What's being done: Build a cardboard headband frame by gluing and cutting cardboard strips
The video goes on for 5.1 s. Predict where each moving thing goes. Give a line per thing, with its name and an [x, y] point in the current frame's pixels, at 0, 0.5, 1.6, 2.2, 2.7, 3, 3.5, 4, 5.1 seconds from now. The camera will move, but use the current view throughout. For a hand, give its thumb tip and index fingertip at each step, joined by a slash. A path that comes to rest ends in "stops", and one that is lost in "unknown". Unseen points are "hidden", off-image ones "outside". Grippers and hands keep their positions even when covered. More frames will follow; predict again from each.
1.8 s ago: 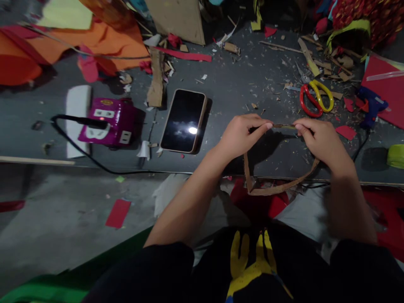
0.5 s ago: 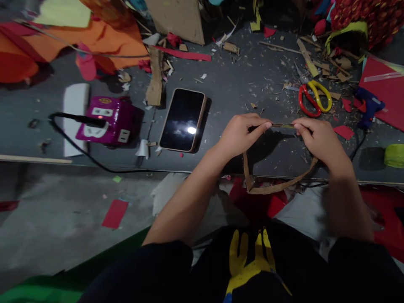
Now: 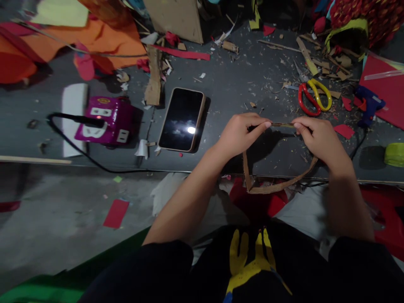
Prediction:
brown cardboard headband frame: [282, 125] [282, 125] [283, 127] [293, 115] hidden [315, 101] [300, 109] [290, 114] [286, 137]
left hand: [270, 123]/[273, 127] [270, 123]/[274, 127] [271, 124]/[275, 128] [273, 115]/[279, 113] unknown
right hand: [296, 125]/[288, 128] [296, 124]/[288, 129] [299, 128]/[290, 132] [319, 125]/[299, 124] unknown

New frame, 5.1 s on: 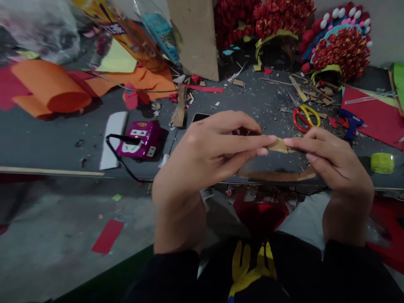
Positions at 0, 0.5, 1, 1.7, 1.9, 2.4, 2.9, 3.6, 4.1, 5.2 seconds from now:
brown cardboard headband frame: [282, 146] [284, 147] [286, 146] [286, 145] [286, 145] [286, 144] [286, 140] [283, 132] stops
left hand: [265, 147]/[280, 149] [267, 148]/[281, 149] [267, 148]/[281, 149] [269, 148]/[280, 147] [268, 147]/[281, 148] [267, 145]/[280, 146] [270, 144]/[280, 141] [275, 133]/[277, 134] [276, 135]/[273, 137] [263, 132]/[273, 132]
right hand: [306, 153]/[278, 145] [309, 153]/[290, 153] [308, 155]/[302, 157] [307, 153]/[293, 118] [308, 152]/[302, 105] [306, 151]/[326, 84] [308, 147]/[286, 135] [302, 134]/[284, 132] [296, 133]/[282, 136] [293, 134]/[283, 139]

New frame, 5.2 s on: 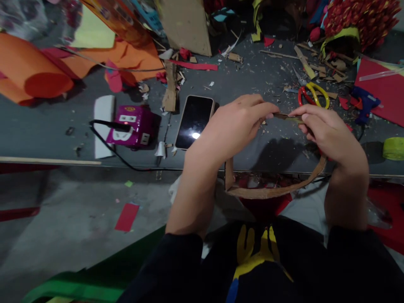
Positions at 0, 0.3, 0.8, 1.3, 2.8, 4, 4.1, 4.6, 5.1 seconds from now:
left hand: [264, 114]/[276, 114] [276, 120]/[273, 117] [282, 121]/[272, 120] [276, 119]/[272, 121] [285, 122]/[276, 120] [275, 116]/[273, 119] stops
right hand: [300, 116]/[287, 122] [299, 116]/[288, 122] [301, 113]/[285, 121] [300, 113]/[287, 120] [304, 113]/[288, 119] [303, 113]/[293, 85] [303, 113]/[296, 81] [301, 114]/[305, 75] [301, 113]/[298, 101]

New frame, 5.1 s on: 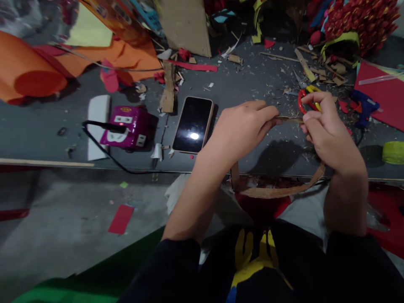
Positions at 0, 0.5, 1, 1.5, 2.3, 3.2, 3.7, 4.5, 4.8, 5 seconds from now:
right hand: [302, 117]/[299, 105] [302, 117]/[285, 110] [301, 116]/[292, 121] [303, 116]/[299, 120] [301, 115]/[291, 122] [301, 114]/[291, 121] [300, 114]/[288, 117] [300, 114]/[289, 120] [299, 115]/[282, 113] [301, 115]/[284, 101]

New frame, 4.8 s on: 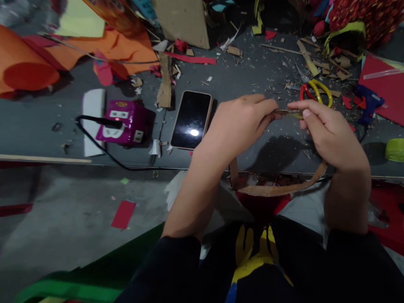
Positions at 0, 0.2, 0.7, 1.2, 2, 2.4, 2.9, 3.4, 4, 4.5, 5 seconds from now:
left hand: [272, 113]/[272, 118] [273, 113]/[271, 116] [274, 114]/[272, 117] [268, 116]/[272, 117] [269, 119]/[265, 120] [266, 122]/[264, 121] [268, 123]/[268, 118] [266, 122]/[267, 120] [267, 123]/[267, 123] [268, 123]/[268, 119] [272, 119]/[270, 120]
right hand: [302, 110]/[284, 108] [304, 110]/[286, 96] [303, 108]/[286, 106] [304, 108]/[287, 107] [303, 109]/[285, 109] [302, 111]/[285, 110] [302, 110]/[285, 110] [302, 111]/[286, 112] stops

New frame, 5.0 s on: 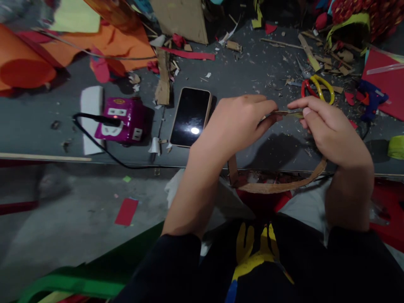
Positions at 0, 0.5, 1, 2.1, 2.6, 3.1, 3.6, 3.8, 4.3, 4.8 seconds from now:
brown cardboard headband frame: [287, 113] [286, 112] [286, 112] [285, 112] [284, 111] [291, 111] [297, 111] stops
left hand: [273, 116]/[270, 117] [276, 116]/[272, 118] [274, 116]/[270, 117] [275, 116]/[269, 118] [279, 114]/[271, 116] [288, 115]/[282, 112] [292, 121]/[287, 105] [293, 119]/[286, 106] [292, 123]/[288, 101] [291, 125]/[290, 98]
right hand: [303, 108]/[285, 110] [301, 109]/[284, 110] [301, 109]/[284, 110] [299, 110]/[283, 110] [300, 110]/[281, 111] [312, 113]/[286, 110] [325, 121]/[287, 100] [325, 123]/[289, 99] stops

